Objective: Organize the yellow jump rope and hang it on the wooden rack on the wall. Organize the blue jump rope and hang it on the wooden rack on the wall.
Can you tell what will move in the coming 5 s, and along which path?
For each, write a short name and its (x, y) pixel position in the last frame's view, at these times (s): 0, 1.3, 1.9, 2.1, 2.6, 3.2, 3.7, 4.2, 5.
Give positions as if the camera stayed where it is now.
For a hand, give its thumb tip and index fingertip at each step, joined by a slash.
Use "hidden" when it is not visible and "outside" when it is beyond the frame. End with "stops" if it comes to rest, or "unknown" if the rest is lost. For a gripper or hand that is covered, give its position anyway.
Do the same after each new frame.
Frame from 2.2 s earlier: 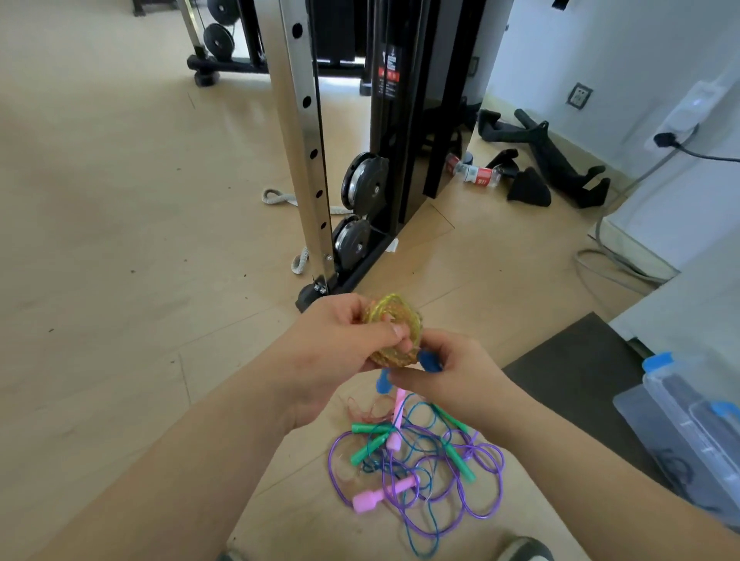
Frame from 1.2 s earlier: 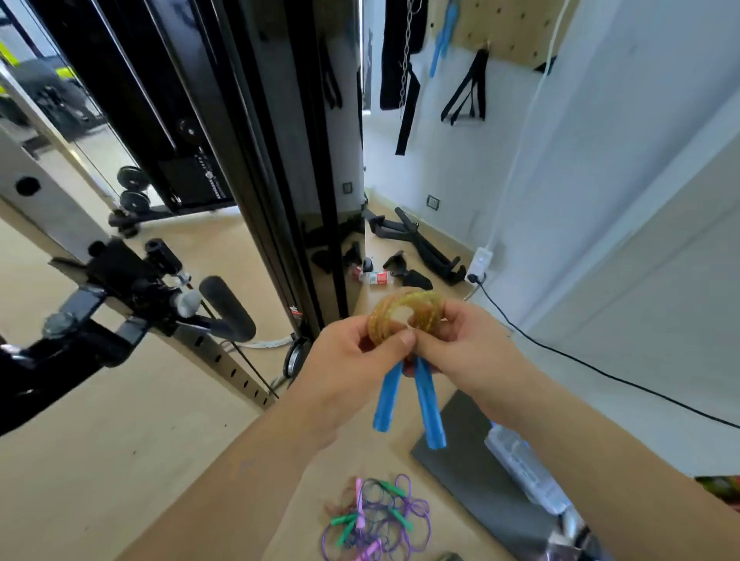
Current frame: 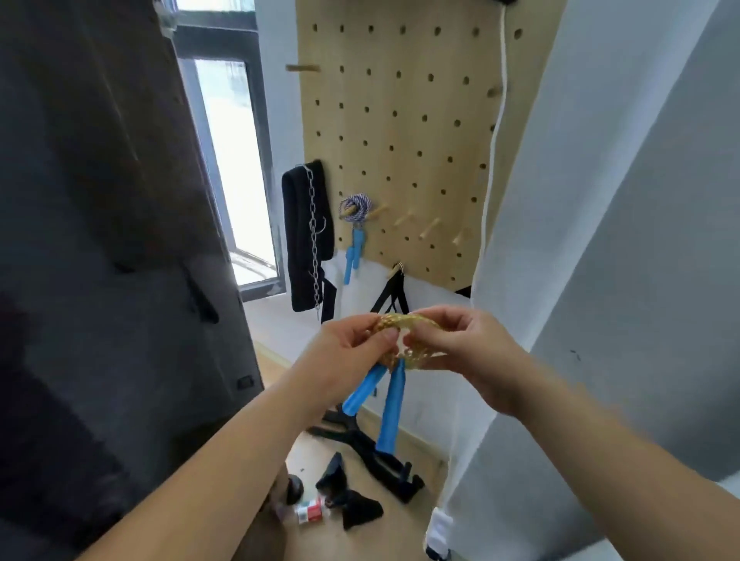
yellow jump rope with blue handles: (400, 341) (370, 216) (374, 213) (378, 208) (377, 208) (380, 205) (382, 211) (382, 211) hidden
left hand: (394, 329)/(408, 332) (364, 208)/(368, 211) (370, 208)/(363, 214) (377, 206)/(372, 207) (374, 212)/(374, 209) (372, 198)/(378, 201) (361, 219)/(367, 219) (338, 257)/(342, 253) outside
right hand: (411, 327)/(406, 326) (376, 216)/(373, 210) (378, 209)/(382, 201) (384, 204)/(385, 202) (379, 202)/(381, 198) (384, 201)/(388, 198) (389, 207)/(389, 207) (349, 244)/(350, 248) outside

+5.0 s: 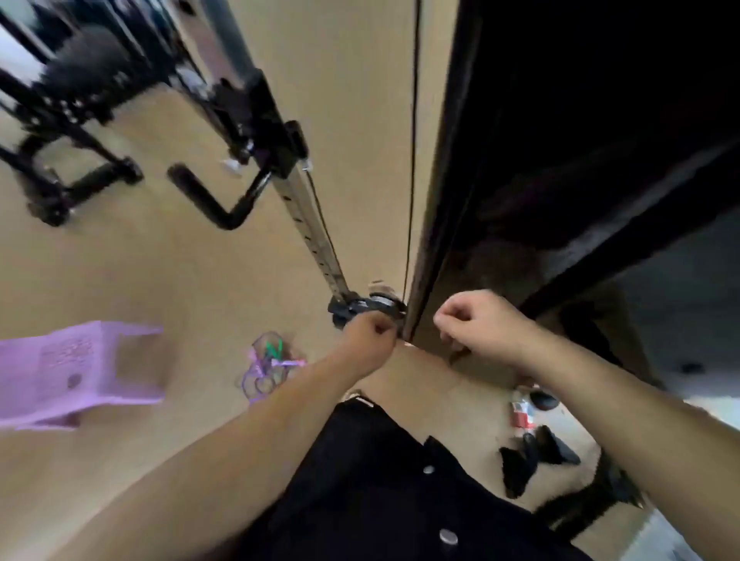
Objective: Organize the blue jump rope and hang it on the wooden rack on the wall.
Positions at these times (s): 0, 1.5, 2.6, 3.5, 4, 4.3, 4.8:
blue jump rope with green handles: (269, 361) (269, 361) (269, 361) (269, 361) (266, 371) (262, 366) (225, 333)
left hand: (389, 334)/(398, 341) (38, 248)/(55, 247) (174, 294)/(179, 302) (267, 349)/(282, 353) (273, 355)/(275, 360) (265, 355)/(266, 354) (231, 348)/(236, 350)
right hand: (435, 319)/(436, 332) (68, 223)/(75, 229) (200, 312)/(192, 314) (277, 386)/(277, 386) (274, 389)/(280, 392) (275, 384)/(273, 385) (239, 332)/(242, 332)

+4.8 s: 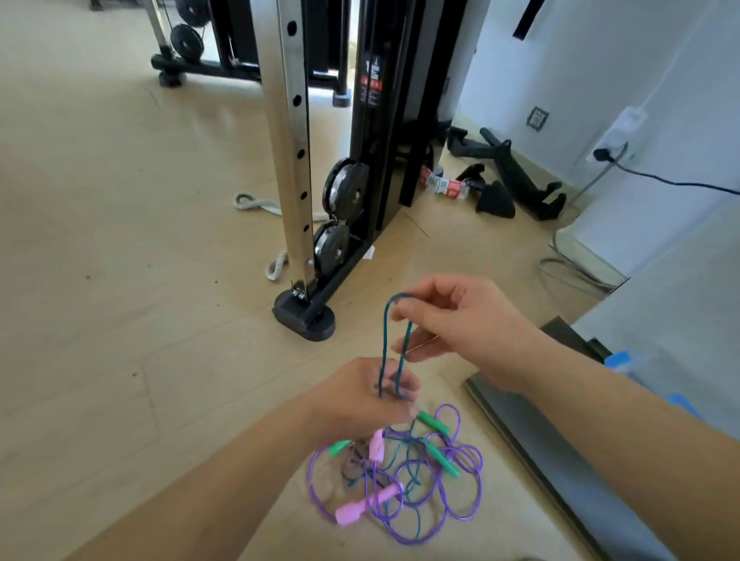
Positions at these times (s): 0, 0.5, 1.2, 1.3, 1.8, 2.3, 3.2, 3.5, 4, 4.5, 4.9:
blue jump rope with green handles: (395, 364) (441, 361) (394, 372) (400, 371) (387, 378) (389, 417) (394, 456) (385, 449) (360, 339) (325, 385) (415, 434)
left hand: (405, 412)/(411, 399) (405, 344)/(424, 359) (342, 317)/(353, 332) (350, 337)/(363, 337) (366, 371)/(345, 320) (414, 384)/(415, 377) (384, 408)/(382, 409) (379, 384)/(374, 396) (361, 297)/(377, 334) (346, 351)/(352, 366) (408, 396)/(412, 405)
right hand: (404, 308)/(400, 309) (473, 268)/(450, 306) (416, 350)/(408, 386) (417, 337)/(408, 373) (386, 330)/(395, 358) (385, 295)/(379, 324) (405, 323)/(391, 345) (415, 298)/(398, 332) (375, 362)/(402, 366) (424, 308)/(418, 355) (471, 253)/(425, 293)

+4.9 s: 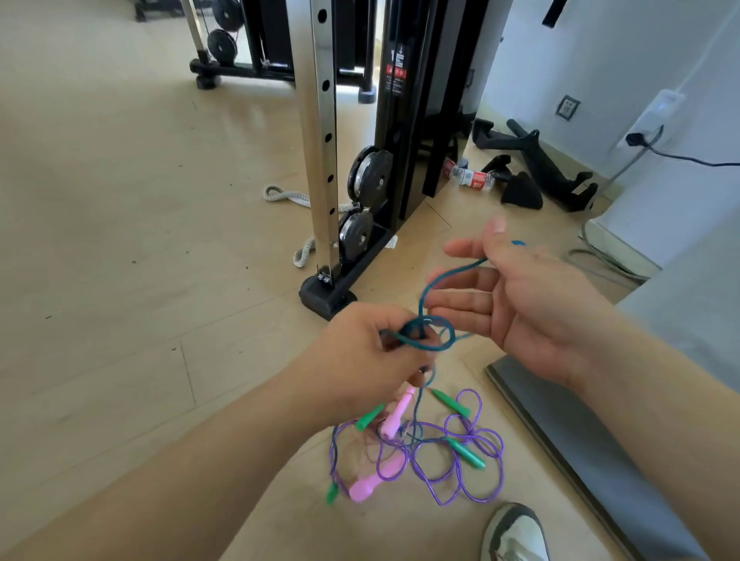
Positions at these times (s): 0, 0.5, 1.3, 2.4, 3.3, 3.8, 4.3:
blue jump rope with green handles: (425, 327) (411, 245) (417, 288) (442, 350) (398, 272) (394, 383) (410, 329)
left hand: (425, 348)/(429, 356) (412, 244)/(426, 257) (401, 305)/(392, 319) (442, 396)/(440, 376) (401, 258)/(412, 274) (402, 389)/(377, 313) (402, 322)/(405, 337)
right hand: (487, 212)/(442, 252) (407, 375)/(396, 382) (496, 214)/(444, 255) (461, 255)/(438, 296) (427, 360)/(420, 383) (448, 331)/(424, 344) (442, 335)/(429, 351)

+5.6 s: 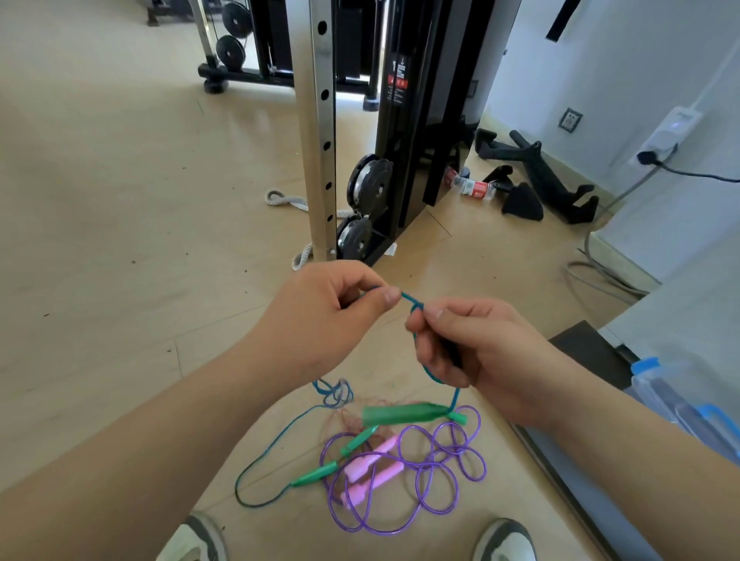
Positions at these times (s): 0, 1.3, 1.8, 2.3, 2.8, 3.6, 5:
blue jump rope with green handles: (416, 315) (403, 332) (435, 349) (464, 320) (439, 334) (433, 334) (428, 311)
left hand: (395, 290)/(389, 309) (347, 355)/(374, 352) (425, 361)/(441, 317) (422, 350)/(414, 369) (408, 293)/(412, 310) (407, 297)/(404, 313) (445, 369)/(429, 386)
right hand: (421, 315)/(411, 332) (448, 310)/(449, 338) (436, 309)/(438, 337) (470, 270)/(464, 293) (432, 312)/(412, 333) (431, 317)/(417, 337) (434, 312)/(425, 334)

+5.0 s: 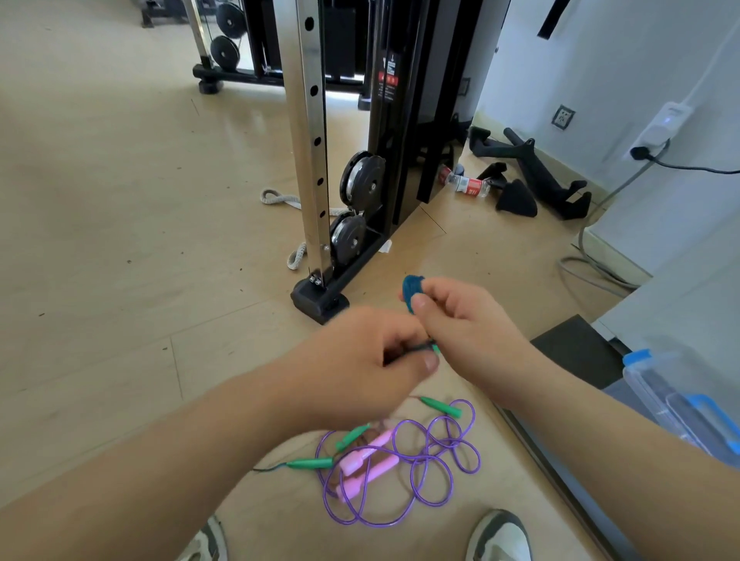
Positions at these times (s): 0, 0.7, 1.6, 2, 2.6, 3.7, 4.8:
blue jump rope with green handles: (414, 298) (429, 308) (430, 304) (407, 332) (432, 313) (412, 332) (409, 336)
left hand: (429, 353)/(413, 371) (398, 377)/(388, 399) (419, 379)/(403, 399) (373, 285)/(375, 302) (428, 394)/(412, 409) (377, 283)/(375, 299) (381, 295)/(378, 323)
right hand: (420, 300)/(412, 322) (432, 282)/(415, 288) (439, 292)/(418, 306) (417, 319)/(384, 327) (434, 291)/(415, 301) (411, 304)/(388, 327) (401, 310)/(380, 331)

